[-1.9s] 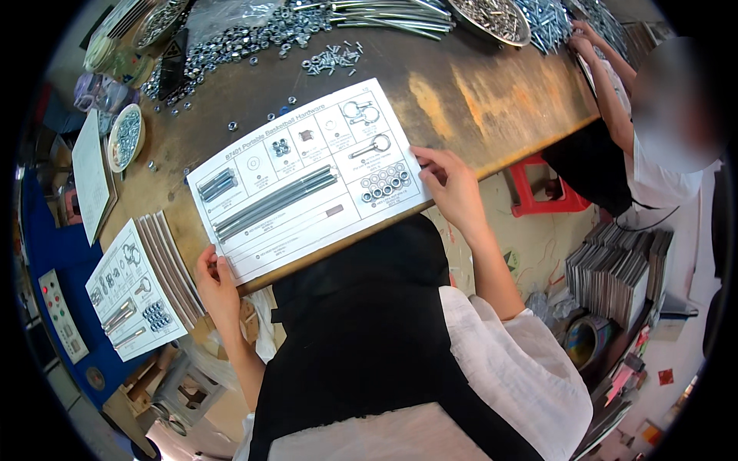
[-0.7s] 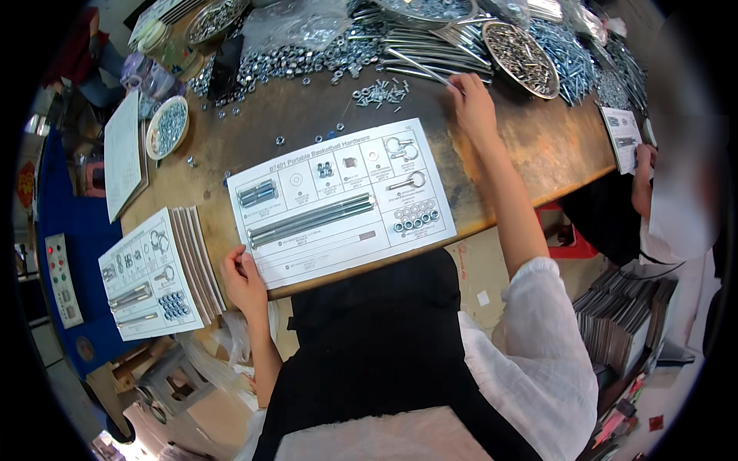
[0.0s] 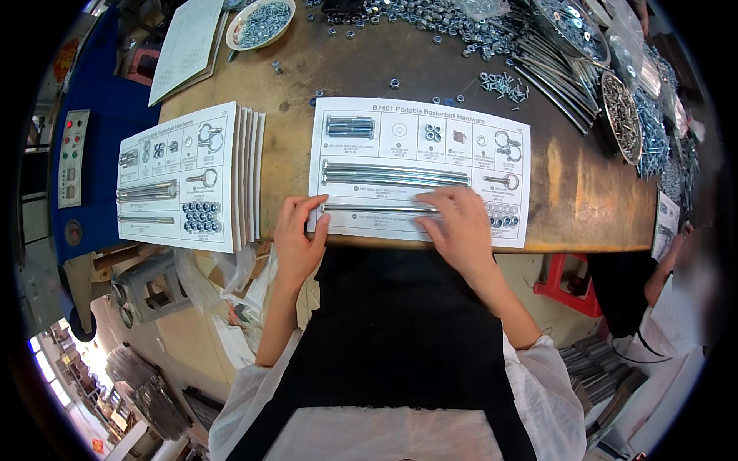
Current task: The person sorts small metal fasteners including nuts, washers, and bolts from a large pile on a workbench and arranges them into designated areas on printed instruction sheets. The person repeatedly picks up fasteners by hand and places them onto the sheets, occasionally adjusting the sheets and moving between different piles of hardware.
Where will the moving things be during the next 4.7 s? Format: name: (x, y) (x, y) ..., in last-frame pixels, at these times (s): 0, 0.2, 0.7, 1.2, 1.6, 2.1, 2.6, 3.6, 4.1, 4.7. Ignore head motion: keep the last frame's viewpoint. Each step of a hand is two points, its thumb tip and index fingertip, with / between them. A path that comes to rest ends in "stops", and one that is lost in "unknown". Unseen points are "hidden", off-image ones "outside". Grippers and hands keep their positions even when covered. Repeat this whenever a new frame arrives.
long steel bolt: (378, 209) (386, 210) (412, 213) stops
small bunch of hex nuts: hidden hidden hidden hidden hidden (399, 82) (425, 72) (426, 95) (407, 82) (490, 199)
small bunch of hex nuts: hidden hidden hidden hidden hidden (441, 86) (459, 90) (470, 90) (468, 93) (503, 202)
left hand: (321, 213)/(323, 201) (324, 218)/(323, 202) (362, 175)/(360, 154) (431, 27)/(429, 7) (404, 74)/(423, 52) (404, 91)/(401, 79) (423, 75)/(424, 70) (426, 100)/(418, 94) (408, 88)/(409, 77) (483, 203)/(491, 195)
right hand: (424, 219)/(427, 202) (450, 223)/(452, 209) (488, 136)/(483, 119) (443, 39)/(446, 18) (439, 86)/(426, 59) (438, 95)/(440, 82) (456, 96)/(456, 82) (483, 97)/(473, 85) (468, 98)/(466, 88) (508, 208)/(507, 199)

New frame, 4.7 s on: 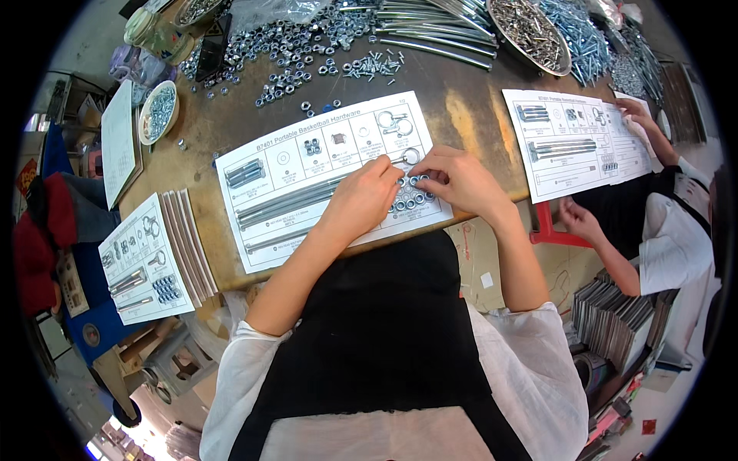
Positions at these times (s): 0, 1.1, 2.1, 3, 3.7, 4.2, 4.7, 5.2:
small bunch of hex nuts: (400, 183) (400, 199) stops
small bunch of hex nuts: hidden (293, 107) (284, 116) (301, 110) (399, 184) (408, 185) (401, 188) (401, 189)
small bunch of hex nuts: hidden (333, 70) (343, 90) (438, 147) (418, 179) stops
left hand: (396, 189)/(402, 178) (302, 109)/(299, 101) (287, 122)/(288, 107) (307, 118)/(303, 107) (395, 189)/(398, 181) (397, 185)/(410, 167) (387, 184)/(401, 166) (385, 206)/(396, 180)
right hand: (424, 184)/(420, 175) (335, 83)/(336, 68) (339, 97)/(338, 89) (436, 157)/(434, 141) (431, 177)/(424, 170) (431, 177)/(425, 173) (432, 175)/(426, 172) (426, 217)/(421, 173)

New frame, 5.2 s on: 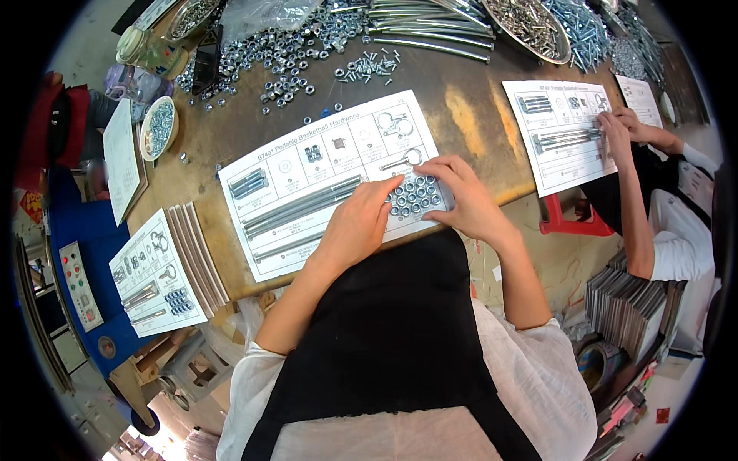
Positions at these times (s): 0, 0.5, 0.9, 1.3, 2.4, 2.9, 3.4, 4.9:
few small screws: hidden hidden hidden hidden (401, 70) (337, 138) (333, 144) (333, 144)
left hand: (387, 207)/(397, 180) (382, 206)/(388, 177) (389, 208)/(390, 190) (397, 219)/(392, 206) (311, 71)/(310, 62) (333, 145)/(335, 136) (352, 80)/(344, 79) (273, 173)/(273, 152)
right hand: (430, 215)/(421, 171) (430, 215)/(420, 170) (432, 215)/(421, 170) (432, 215)/(420, 171) (400, 80)/(402, 68) (346, 144)/(348, 132) (375, 72)/(371, 69) (354, 116)/(353, 101)

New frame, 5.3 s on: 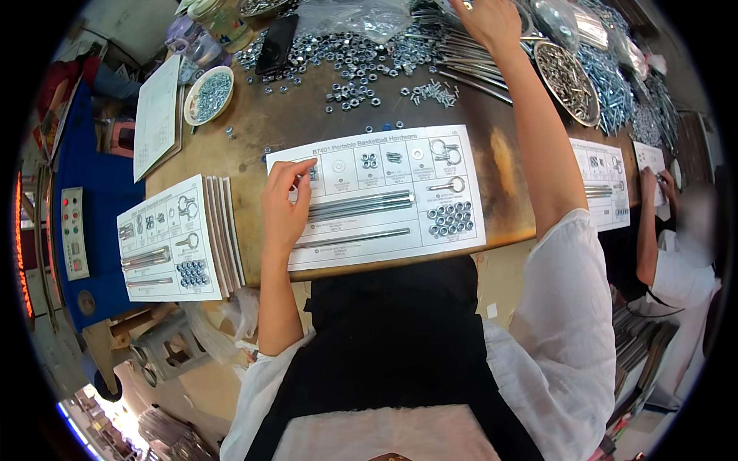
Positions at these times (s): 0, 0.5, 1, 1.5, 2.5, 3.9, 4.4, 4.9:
bunch of flat washers: hidden hidden (508, 17) (397, 143) (396, 175) (394, 237) (392, 224) (390, 220)
small stack of flat washers: hidden hidden hidden hidden hidden hidden (344, 204) (335, 159)
left hand: (307, 177)/(313, 163) (312, 189)/(319, 181) (311, 193)/(318, 183) (382, 174)/(370, 168) (397, 186)/(387, 169) (382, 245)/(387, 224) (351, 213)/(349, 190) (334, 167)/(332, 154)
right hand: (456, 3)/outside (446, 11)/(464, 16) outside/(512, 7) (406, 113)/(382, 92) (402, 141)/(380, 127) (384, 258)/(382, 233) (381, 243)/(375, 225) (379, 235)/(373, 218)

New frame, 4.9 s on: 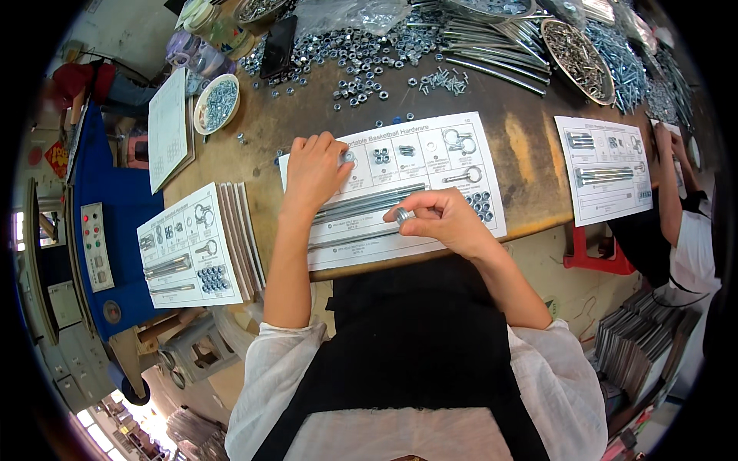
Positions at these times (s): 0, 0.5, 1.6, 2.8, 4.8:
printed hardware instruction sheet: (390, 189) (390, 189) (390, 189) (398, 183) (202, 243)
bunch of flat washers: (404, 216) (394, 209) (350, 174) stops
left hand: (347, 165)/(344, 152) (385, 217)/(389, 197) (349, 191)/(349, 185) (317, 235)/(313, 230) (149, 286)/(149, 274)
right hand: (394, 231)/(387, 215) (387, 225)/(384, 209) (446, 176)/(451, 201) (511, 145)/(513, 159) (228, 222)/(236, 231)

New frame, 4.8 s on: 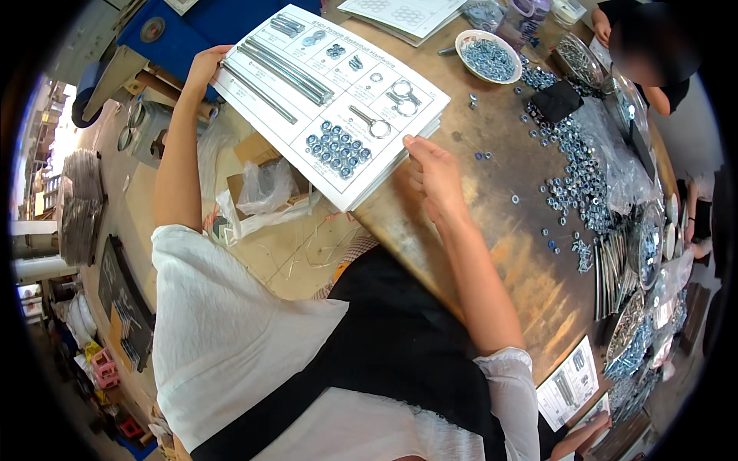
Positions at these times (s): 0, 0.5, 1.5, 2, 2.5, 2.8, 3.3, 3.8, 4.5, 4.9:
left hand: (220, 56)/(233, 48) (218, 55)/(228, 47) (348, 46)/(365, 54) (359, 61)/(359, 59) (354, 59)/(351, 57) (353, 54)/(353, 54) (350, 56)/(349, 58) (346, 53)/(348, 54) (441, 285)/(453, 280) (527, 366)/(537, 361)
right hand: (407, 137)/(404, 152) (408, 140)/(398, 147) (410, 145)/(398, 149) (409, 149)/(397, 151) (409, 152)/(395, 152) (407, 153)/(393, 153) (405, 154)/(392, 154) (410, 158)/(393, 157) (574, 319)/(574, 305) (577, 412)/(586, 403)

